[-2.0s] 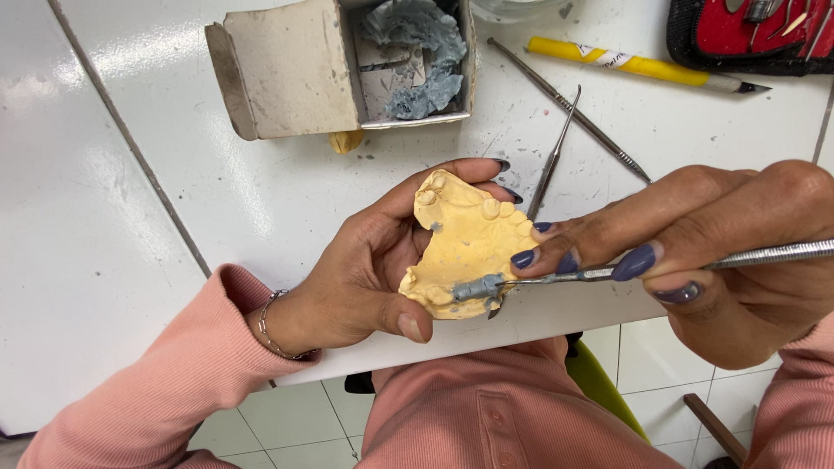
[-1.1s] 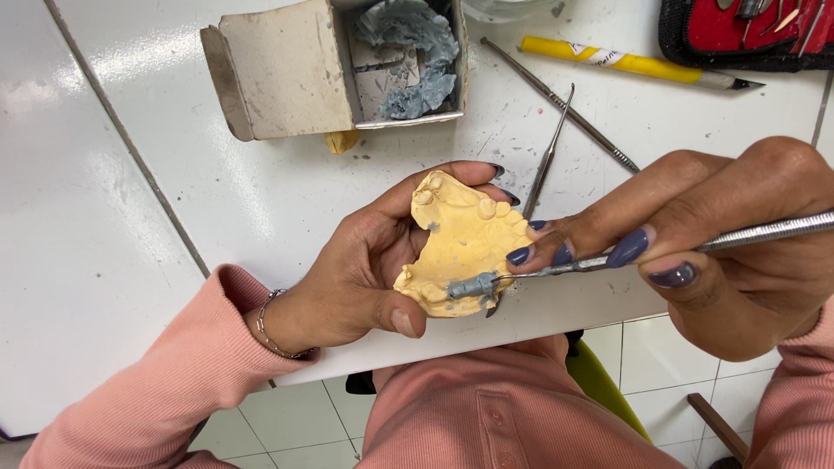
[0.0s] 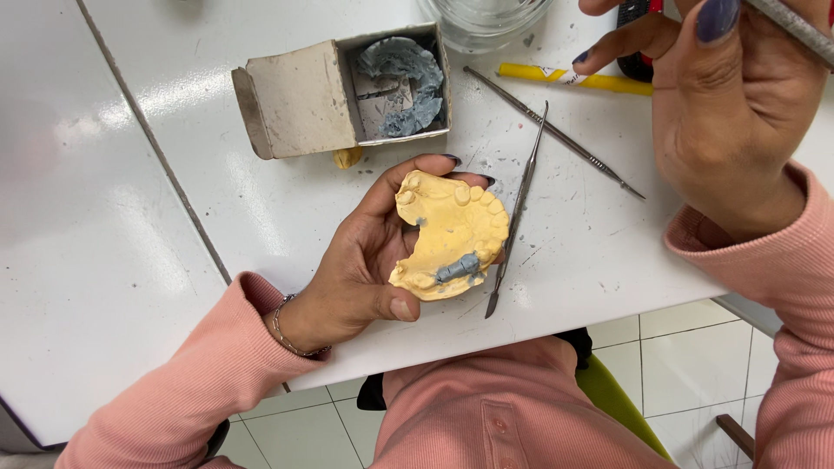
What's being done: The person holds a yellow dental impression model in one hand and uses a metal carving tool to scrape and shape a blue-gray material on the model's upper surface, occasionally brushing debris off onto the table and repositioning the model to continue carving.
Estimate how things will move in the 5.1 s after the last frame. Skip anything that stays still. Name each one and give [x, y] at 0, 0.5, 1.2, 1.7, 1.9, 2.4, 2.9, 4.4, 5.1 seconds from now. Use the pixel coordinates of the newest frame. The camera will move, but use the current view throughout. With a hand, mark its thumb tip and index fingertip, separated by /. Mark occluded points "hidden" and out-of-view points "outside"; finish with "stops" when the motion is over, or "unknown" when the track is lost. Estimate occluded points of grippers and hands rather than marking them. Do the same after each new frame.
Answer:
yellow dental model: [451, 234] [457, 235] [437, 243] [427, 238] [426, 238] [428, 240] [441, 241] [444, 245] [446, 247]
metal carving tool with hooked tips: [779, 18] [766, 24] [619, 109] [608, 110] [598, 102] [749, 86] [732, 64] [631, 285] [631, 287]
left hand: [419, 306]/[445, 160] [436, 310]/[444, 152] [419, 327]/[419, 162] [403, 320]/[408, 156] [402, 317]/[408, 155] [406, 316]/[417, 158] [406, 303]/[441, 166] [429, 312]/[444, 177] [430, 318]/[445, 178]
right hand: [708, 51]/[678, 45] [705, 45]/[665, 54] [569, 149]/[561, 162] [513, 179]/[517, 187] [507, 174]/[511, 182] [681, 107]/[649, 100] [673, 116]/[658, 95] [589, 279]/[577, 267] [585, 283]/[579, 269]

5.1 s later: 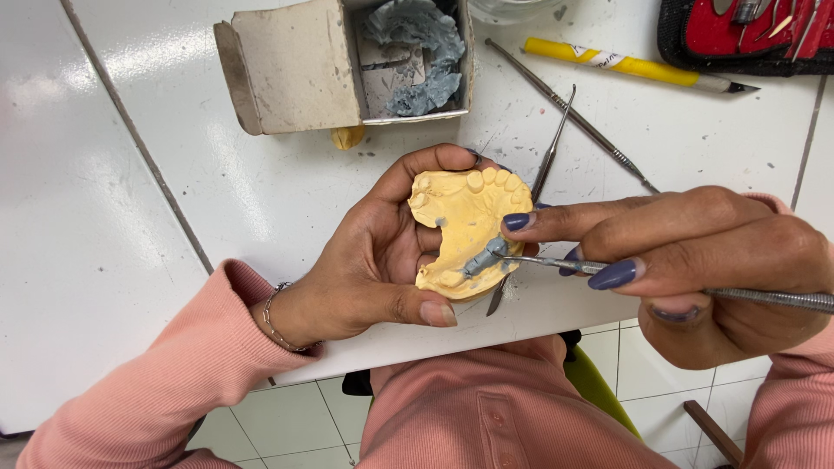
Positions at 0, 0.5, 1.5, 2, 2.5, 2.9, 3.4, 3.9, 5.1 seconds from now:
metal carving tool with hooked tips: [700, 288] [701, 291] [707, 250] [707, 253] [712, 247] stops
right hand: [637, 280]/[637, 265] [640, 284]/[636, 269] [700, 250]/[666, 234] [694, 257]/[635, 244] [705, 242]/[654, 225] [698, 248]/[648, 233] [697, 250]/[634, 245] [698, 248]/[654, 240] [707, 256]/[648, 226]

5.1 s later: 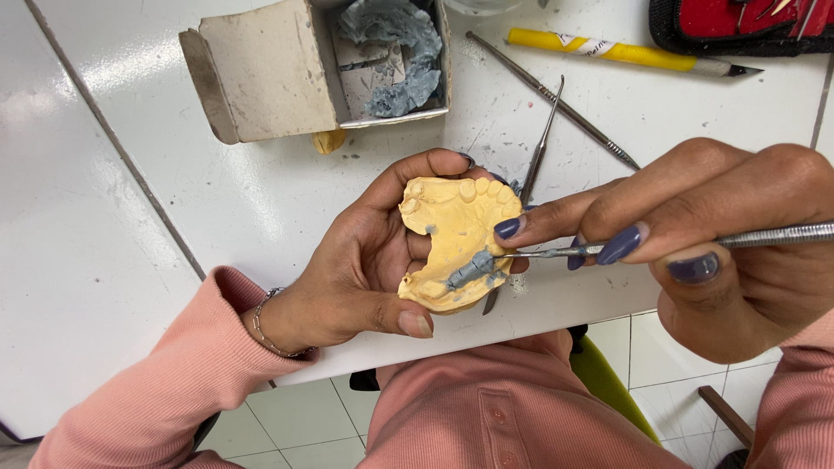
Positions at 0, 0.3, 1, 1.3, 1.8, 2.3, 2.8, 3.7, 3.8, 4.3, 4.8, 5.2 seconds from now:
yellow dental model: [457, 242] [458, 242] [463, 233] [471, 239] [469, 245] [483, 267] [475, 267] [445, 217] [448, 214] [451, 236] [455, 217] [457, 233]
metal carving tool with hooked tips: [697, 242] [702, 242] [801, 111] [821, 45] [811, 55] [804, 55] [747, 253] [665, 212] [658, 214] [656, 207] [727, 166] [726, 157]
left hand: [432, 322]/[458, 157] [434, 322]/[460, 158] [430, 320]/[454, 142] [425, 323]/[471, 144] [413, 316]/[472, 160] [436, 359]/[488, 184] [417, 334]/[484, 189] [443, 305]/[418, 122] [443, 295]/[419, 120] [438, 305]/[445, 136] [379, 269]/[440, 137] [405, 303]/[443, 158]
right hand: [692, 253]/[630, 221] [683, 234]/[645, 217] outside/[759, 135] outside/[798, 44] [793, 61]/[772, 41] [775, 71]/[770, 37] [618, 269]/[581, 226] [563, 192]/[549, 180] [556, 191]/[541, 179] [560, 192]/[541, 182] [634, 157]/[581, 126] [643, 147]/[585, 119]

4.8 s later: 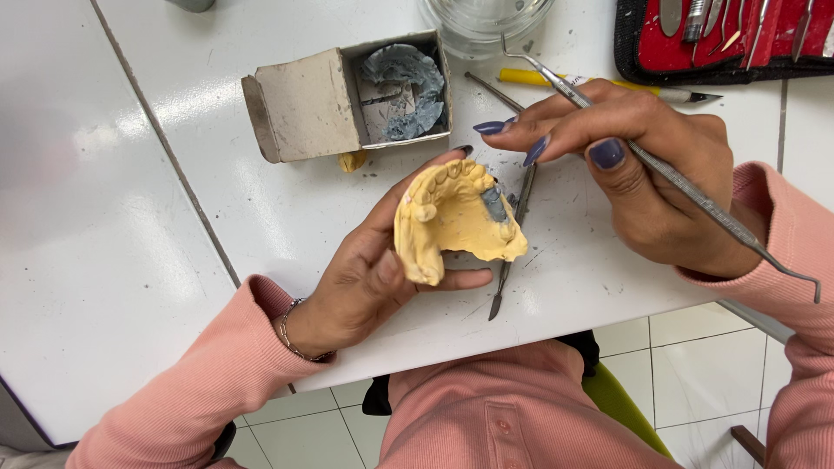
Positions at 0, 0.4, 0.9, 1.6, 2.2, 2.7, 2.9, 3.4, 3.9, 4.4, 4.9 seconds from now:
yellow dental model: [456, 220] [458, 234] [461, 225] [461, 220] [457, 218] [454, 214] [461, 211] [456, 225] [472, 236] [482, 263] [479, 280]
metal carving tool with hooked tips: [658, 167] [657, 160] [661, 175] [664, 180] [661, 179] [668, 171] [677, 162] [670, 174] [660, 191] [747, 112] [719, 56]
left hand: [393, 256]/[444, 158] [413, 286]/[446, 174] [437, 290]/[436, 151] [449, 288]/[407, 150] [435, 290]/[423, 160] [428, 288]/[413, 136] [431, 282]/[428, 152] [427, 254]/[436, 147] [433, 278]/[451, 194] [435, 308]/[468, 227] [425, 239]/[498, 233]
right hand: [586, 161]/[551, 142] [592, 153]/[554, 136] [594, 159]/[553, 142] [604, 173]/[563, 153] [598, 168]/[562, 150] [607, 168]/[568, 149] [622, 164]/[580, 141] [626, 184]/[580, 163] [619, 202]/[571, 189] [746, 109]/[697, 73] [675, 66]/[677, 22]

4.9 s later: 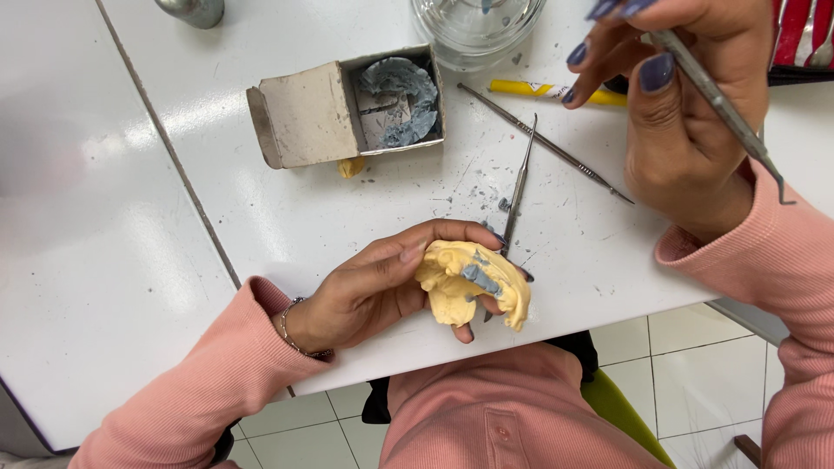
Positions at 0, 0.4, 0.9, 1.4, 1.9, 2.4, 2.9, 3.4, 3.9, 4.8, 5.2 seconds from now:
yellow dental model: [472, 281] [471, 276] [457, 257] [451, 253] [448, 258] [419, 285] [428, 277] [436, 290] [413, 289] [393, 280] [389, 276]
metal carving tool with hooked tips: [691, 68] [676, 57] [684, 51] [682, 53] [671, 41] [683, 42] [670, 47] [676, 58] [682, 63] [599, 101] [596, 98]
left hand: [419, 241]/[490, 237] [415, 229]/[497, 221] [398, 225]/[476, 204] [382, 225]/[474, 207] [369, 224]/[475, 210] [334, 233]/[463, 264] [355, 226]/[461, 261] [362, 268]/[460, 252] [331, 286]/[430, 241] [301, 273]/[415, 233] [328, 295]/[398, 224]
right hand: [651, 77]/[652, 37] [647, 82]/[632, 22] [654, 72]/[666, 31] [679, 80]/[670, 33] [665, 78]/[649, 27] [669, 81]/[648, 30] [656, 80]/[632, 40] [663, 84]/[624, 49] [679, 75]/[640, 59] [560, 127]/[543, 155] [574, 107]/[559, 138]

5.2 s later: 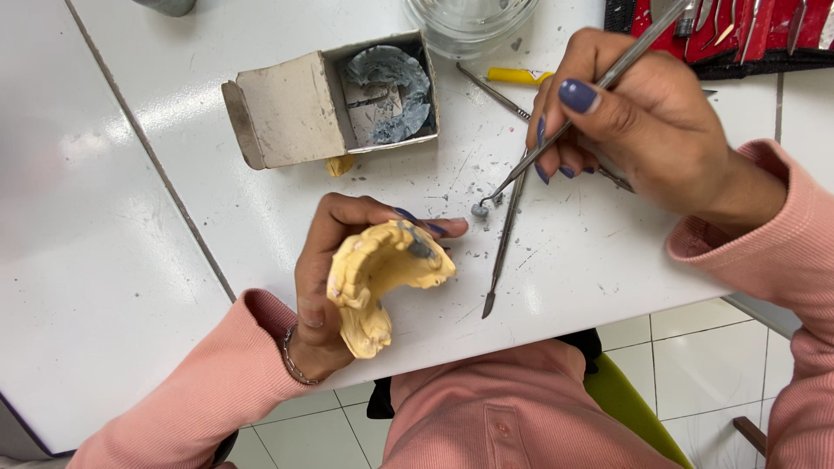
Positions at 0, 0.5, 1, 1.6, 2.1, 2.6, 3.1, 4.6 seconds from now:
yellow dental model: [382, 280] [394, 275] [409, 273] [440, 273] [454, 261] [461, 265] [457, 263] [453, 263]
metal carving tool with hooked tips: [607, 82] [604, 83] [621, 67] [781, 6] [648, 168] [633, 217] [623, 217] [619, 215]
left hand: [312, 306]/[392, 223] [334, 319]/[395, 209] [358, 323]/[407, 209] [380, 318]/[463, 195] [448, 324]/[468, 182] [444, 318]/[473, 193] [442, 307]/[471, 191] [438, 306]/[471, 191]
right hand: [583, 93]/[565, 127] [593, 84]/[572, 120] [650, 54]/[597, 73] [698, 64]/[654, 41] [599, 185]/[571, 159] [598, 225]/[574, 210] [581, 216]/[554, 204] [583, 218]/[550, 211]

